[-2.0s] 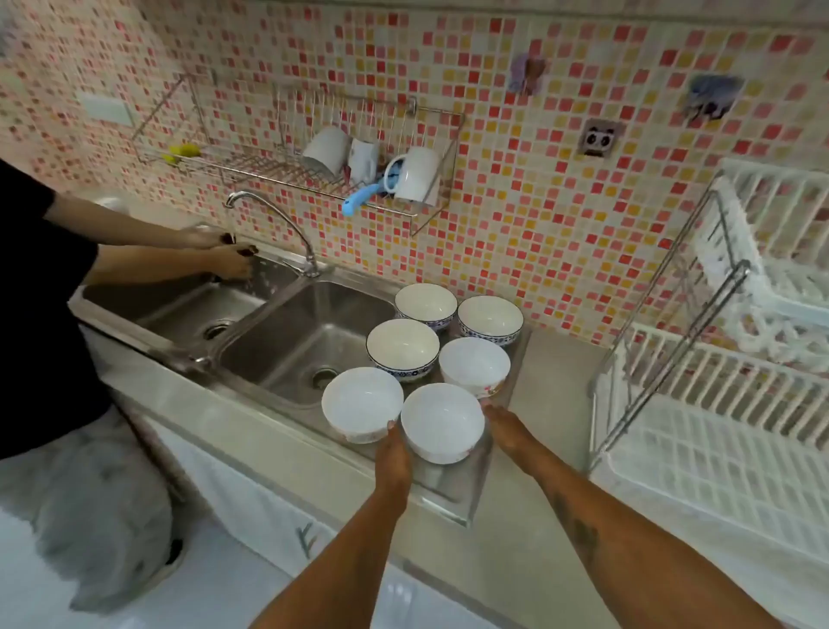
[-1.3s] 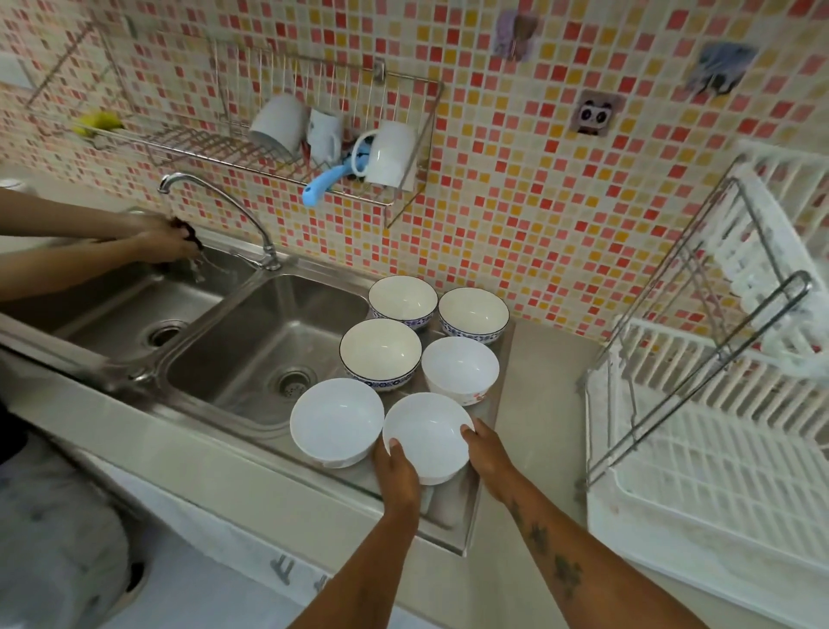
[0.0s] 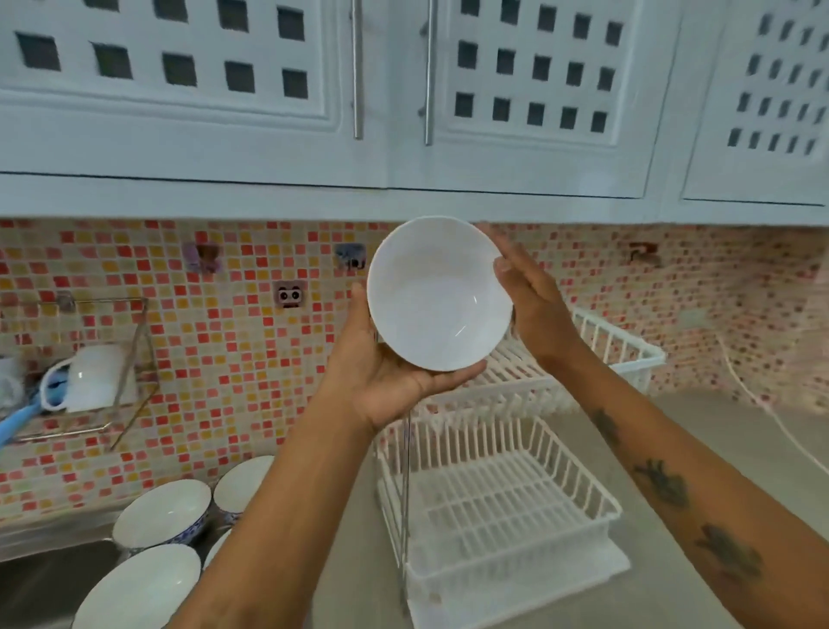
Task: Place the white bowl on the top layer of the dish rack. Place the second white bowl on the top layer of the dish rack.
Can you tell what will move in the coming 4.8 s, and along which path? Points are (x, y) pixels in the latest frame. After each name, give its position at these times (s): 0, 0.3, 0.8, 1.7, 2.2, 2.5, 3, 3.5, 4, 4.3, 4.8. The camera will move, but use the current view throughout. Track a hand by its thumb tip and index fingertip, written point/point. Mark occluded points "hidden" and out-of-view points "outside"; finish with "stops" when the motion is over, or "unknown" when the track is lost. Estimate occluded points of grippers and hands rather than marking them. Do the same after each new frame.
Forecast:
white bowl with cartoon print: (439, 293) (550, 286) (594, 335) (594, 348) (584, 362) stops
left hand: (389, 275)/(441, 291) (508, 256)/(533, 278) (602, 330)/(561, 312) (595, 360)/(565, 337) (556, 300)/(530, 309) (417, 280)/(407, 304) outside outside outside outside outside
right hand: (495, 261)/(479, 226) (616, 228)/(568, 243) (591, 300)/(595, 337) (593, 332)/(595, 345) (593, 295)/(578, 291) (471, 280)/(454, 273) (132, 505)/(111, 514) (169, 627)/(184, 616) outside outside (139, 579)/(141, 582)

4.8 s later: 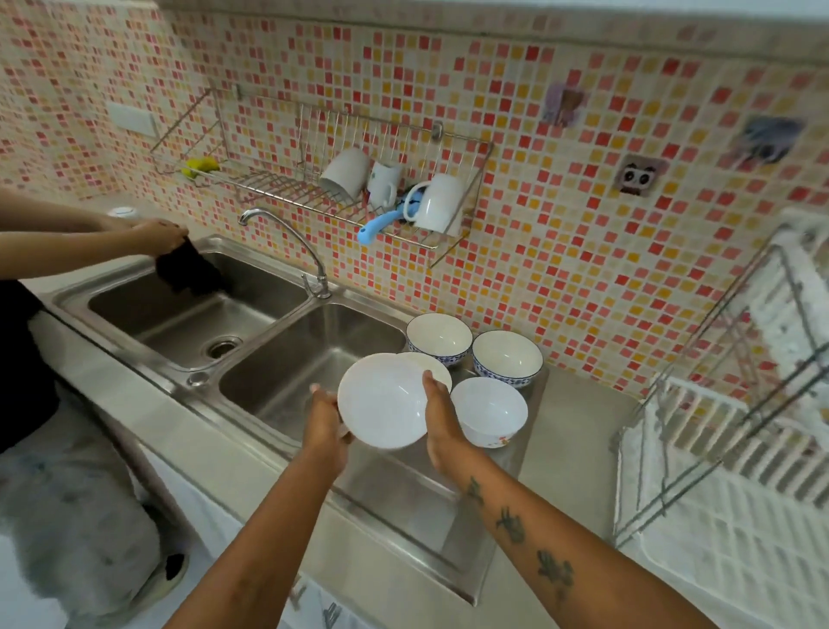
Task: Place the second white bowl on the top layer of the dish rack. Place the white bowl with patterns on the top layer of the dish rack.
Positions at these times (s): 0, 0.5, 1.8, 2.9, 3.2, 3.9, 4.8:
white bowl with cartoon print: (386, 401) (735, 205) outside outside outside stops
left hand: (320, 386)/(354, 393) (671, 165)/(715, 170) outside outside outside (455, 276)/(457, 296) (455, 392)/(466, 405)
right hand: (424, 371)/(421, 373) outside outside outside outside (588, 256)/(567, 270) (535, 375)/(513, 391)

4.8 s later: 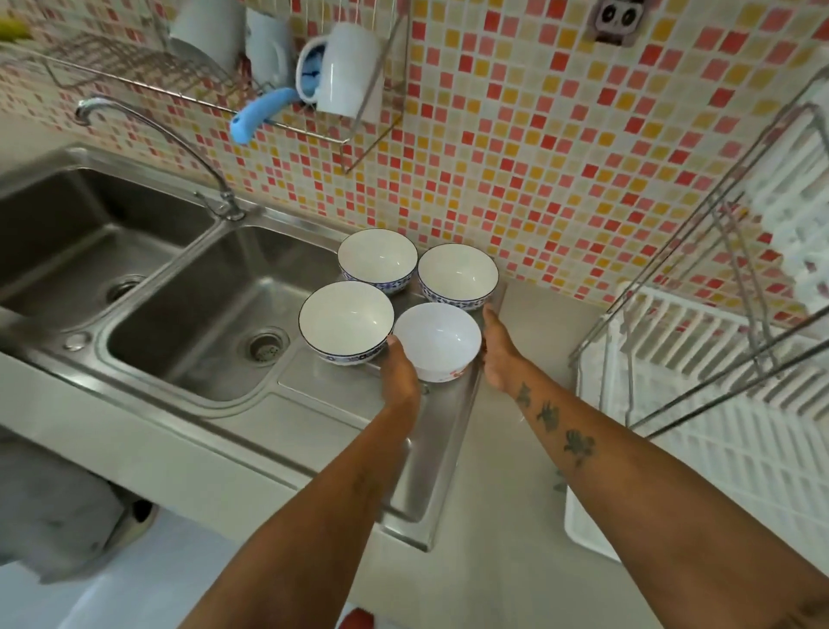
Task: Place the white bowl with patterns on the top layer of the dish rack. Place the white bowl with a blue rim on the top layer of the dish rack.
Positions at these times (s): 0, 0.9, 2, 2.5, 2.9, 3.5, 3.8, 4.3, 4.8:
white bowl with cartoon patterns: (437, 342) (446, 324) hidden hidden outside outside outside outside outside
left hand: (392, 330)/(410, 339) (417, 313)/(412, 311) unknown
right hand: (485, 300)/(462, 318) (491, 285)/(471, 298) unknown

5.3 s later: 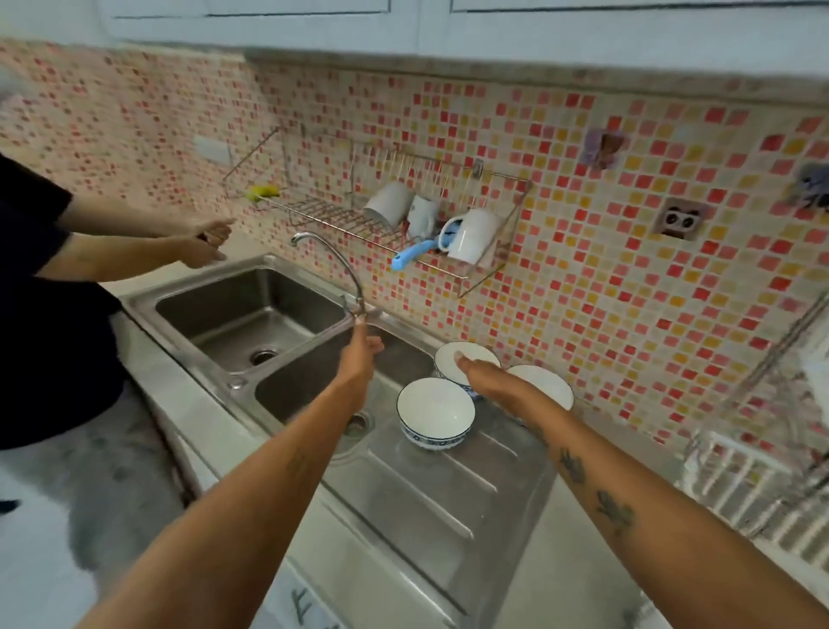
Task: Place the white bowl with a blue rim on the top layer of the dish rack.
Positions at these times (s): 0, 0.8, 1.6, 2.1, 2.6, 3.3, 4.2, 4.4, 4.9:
white bowl with blue rim: (435, 414) (435, 410) (463, 398) (730, 261) outside outside outside outside outside
left hand: (362, 318)/(387, 348) (388, 375)/(415, 392) (411, 368)/(447, 373) (647, 226)/(703, 226) outside outside outside outside outside
right hand: (456, 348)/(466, 364) (473, 385)/(455, 394) (516, 373)/(488, 376) outside outside outside outside outside outside

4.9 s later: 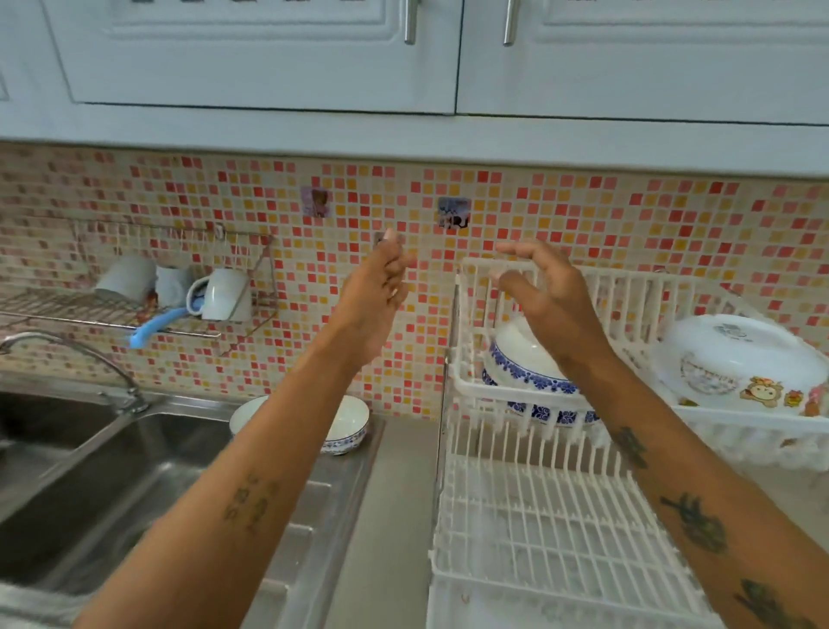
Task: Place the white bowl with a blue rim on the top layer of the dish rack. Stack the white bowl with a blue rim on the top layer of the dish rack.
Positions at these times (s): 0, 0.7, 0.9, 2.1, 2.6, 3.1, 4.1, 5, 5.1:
white bowl with blue rim: (345, 425) (345, 425) (345, 425) (333, 413) (301, 326) (451, 252) (553, 325) (556, 347) (557, 347)
left hand: (395, 240)/(413, 248) (250, 384)/(267, 403) (272, 416)/(268, 434) (320, 434)/(315, 410) unknown
right hand: (489, 269)/(490, 252) (317, 370)/(322, 380) (341, 402)/(343, 418) (340, 433)/(360, 414) (349, 340)/(347, 289) (557, 191)/(513, 200) (584, 278)/(565, 303) (570, 320)/(560, 329) (569, 321)/(561, 329)

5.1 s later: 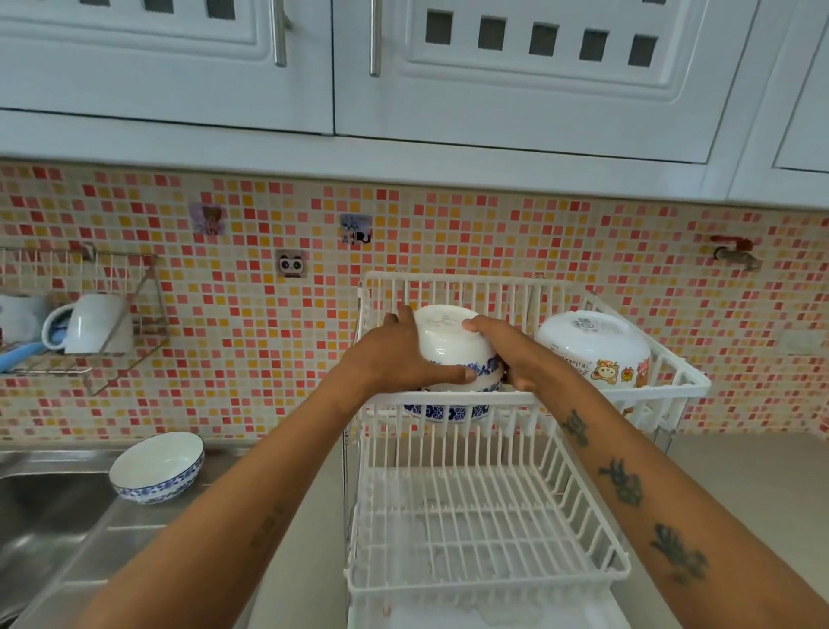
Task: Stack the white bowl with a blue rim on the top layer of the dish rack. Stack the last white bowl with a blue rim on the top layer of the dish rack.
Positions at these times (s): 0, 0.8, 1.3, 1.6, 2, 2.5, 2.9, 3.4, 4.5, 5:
white bowl with blue rim: (157, 467) (157, 467) (157, 467) (157, 467) (157, 467) (161, 461) (171, 439) (180, 326) (452, 303) (451, 319)
left hand: (469, 372)/(415, 310) (319, 309)/(318, 285) (95, 409)/(112, 415) (76, 451)/(97, 467) (123, 465)/(129, 473) (136, 484)/(133, 469) (132, 442)/(150, 437) (131, 306)/(205, 310) (479, 329)/(423, 263) (473, 340)/(426, 283)
right hand: (459, 323)/(455, 332) (342, 245)/(334, 229) (141, 395)/(141, 386) (162, 442)/(168, 440) (166, 462)/(184, 468) (169, 478)/(194, 460) (197, 457)/(218, 432) (247, 325)/(224, 274) (479, 269)/(467, 279) (481, 296)/(470, 302)

